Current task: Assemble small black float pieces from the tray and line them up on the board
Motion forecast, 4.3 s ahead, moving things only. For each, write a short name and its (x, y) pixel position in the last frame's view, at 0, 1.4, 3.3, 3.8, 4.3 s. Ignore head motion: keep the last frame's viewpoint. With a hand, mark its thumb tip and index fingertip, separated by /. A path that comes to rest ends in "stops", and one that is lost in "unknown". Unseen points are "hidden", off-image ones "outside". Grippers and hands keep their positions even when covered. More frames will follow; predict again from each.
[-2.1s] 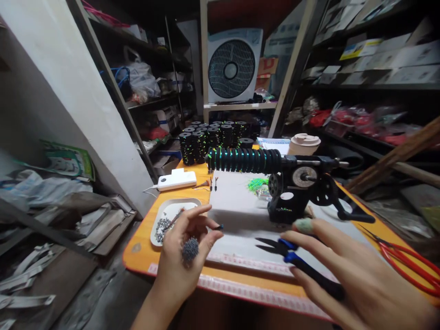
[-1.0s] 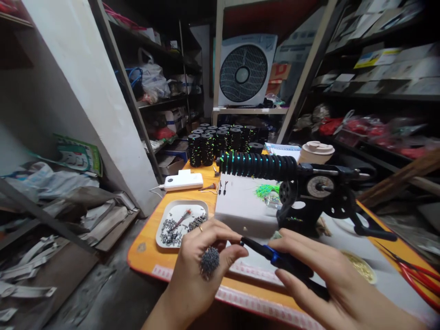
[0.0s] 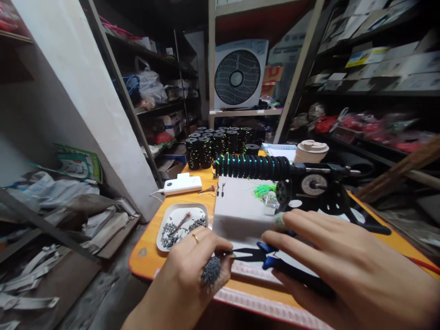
blue and black pliers: (272, 259) (236, 257) hidden (418, 281) (367, 251)
bunch of gray beads on wires: (211, 270) (208, 265) (227, 287) hidden hidden
bunch of pale green beads: (279, 220) (266, 227) hidden outside (327, 257)
small black float piece: (229, 254) hidden (239, 220) stops
left hand: (223, 254)/(233, 257) (218, 257)/(230, 259) (256, 262)/(258, 238) unknown
right hand: (283, 257)/(262, 243) (279, 264)/(274, 267) unknown

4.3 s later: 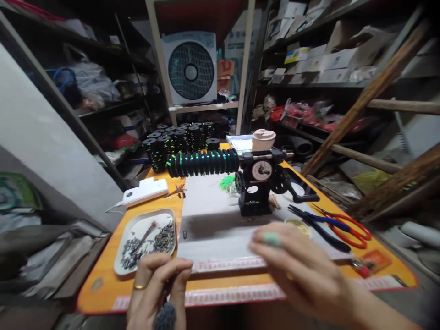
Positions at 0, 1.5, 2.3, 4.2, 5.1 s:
bunch of gray beads on wires: hidden (162, 245) (145, 277) (134, 278) (150, 290)
bunch of pale green beads: (271, 238) (184, 213) (182, 222) hidden (174, 240)
right hand: (277, 251)/(255, 240) (178, 231)/(176, 241) (177, 244)/(173, 254) (192, 196)/(198, 189) (175, 256)/(177, 257)

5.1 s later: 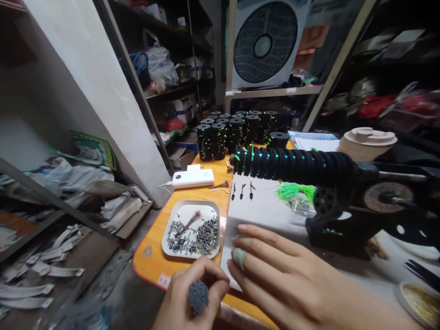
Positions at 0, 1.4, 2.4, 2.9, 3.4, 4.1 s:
bunch of gray beads on wires: (198, 295) (197, 291) (172, 296) (186, 306) (174, 302) (145, 281)
bunch of pale green beads: (239, 258) (239, 235) (239, 241) (236, 247) (238, 250) (250, 230)
bunch of orange beads on wires: (197, 215) (217, 263) (186, 279) (196, 285) (184, 279) (152, 256)
left hand: (223, 272)/(224, 292) (223, 266)/(227, 266) (207, 278)/(206, 285) (222, 285)/(219, 290) (207, 278)/(211, 293) (175, 242)/(175, 251)
right hand: (250, 291)/(236, 277) (228, 261)/(225, 270) (235, 271)/(222, 283) (233, 280)/(227, 295) (230, 280)/(215, 281) (246, 257)/(236, 266)

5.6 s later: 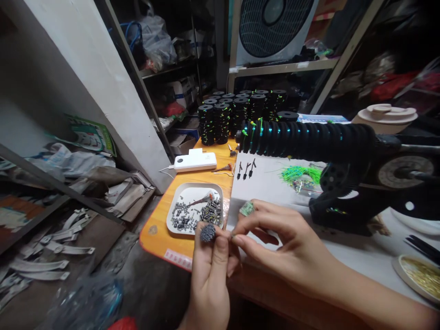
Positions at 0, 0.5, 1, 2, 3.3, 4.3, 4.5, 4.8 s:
bunch of gray beads on wires: (208, 234) (192, 238) (189, 248) (190, 253) (194, 268) (159, 210) (188, 203) (192, 204)
bunch of pale green beads: (247, 209) (247, 213) (245, 216) (246, 218) (248, 220) (243, 217) (247, 214) (252, 212)
left hand: (221, 234)/(224, 236) (205, 238)/(216, 262) (204, 245)/(213, 267) (206, 248)/(208, 265) (207, 257)/(210, 266) (164, 211)/(176, 208) (180, 207)/(194, 211) (194, 210)/(195, 216)
right hand: (238, 234)/(236, 244) (241, 238)/(229, 246) (241, 245)/(233, 261) (242, 248)/(234, 263) (235, 249)/(228, 254) (247, 239)/(242, 254) (244, 240)/(239, 253) (243, 238)/(237, 250)

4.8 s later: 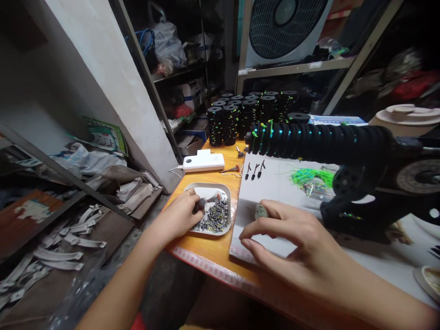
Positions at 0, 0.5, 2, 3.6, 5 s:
bunch of gray beads on wires: (201, 204) (196, 201) (212, 233) hidden (203, 248)
bunch of pale green beads: (261, 212) (254, 212) (255, 211) (247, 242) (251, 219)
small dark metal sleeve: hidden hidden (242, 237) (273, 166) (273, 166)
left hand: (202, 209)/(203, 215) (209, 208)/(206, 212) (242, 238)/(230, 240) unknown
right hand: (251, 237)/(246, 248) (253, 237)/(255, 251) (250, 238)/(245, 245) (249, 264)/(240, 274) (238, 251)/(234, 253)

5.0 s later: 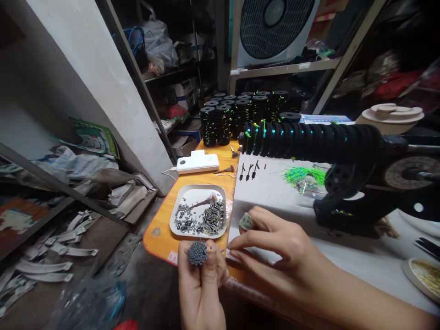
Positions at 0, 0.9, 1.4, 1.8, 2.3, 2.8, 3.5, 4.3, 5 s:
bunch of gray beads on wires: (197, 254) (201, 263) (179, 184) (199, 189) (201, 220) (212, 245) (204, 259) (197, 258) (204, 284)
bunch of pale green beads: (246, 222) (246, 225) (252, 216) (259, 204) (259, 201) (256, 209) (255, 215) (259, 214) (255, 228)
bunch of orange beads on wires: (212, 199) (212, 199) (212, 199) (212, 199) (220, 210) (224, 235) (214, 245) (203, 243) (212, 269)
left hand: (207, 248)/(210, 268) (208, 258)/(213, 264) (186, 189)/(187, 188) (198, 195)/(203, 196) (220, 213)/(217, 219) (233, 236)/(229, 235) (224, 243)/(224, 252) (213, 242)/(217, 254) (221, 259)/(225, 265)
right hand: (234, 256)/(230, 259) (241, 257)/(237, 271) (248, 244)/(247, 258) (247, 229)/(246, 240) (243, 222)/(237, 228) (244, 235)/(243, 240) (241, 240)/(236, 248) (250, 237)/(241, 246) (247, 264)/(246, 278)

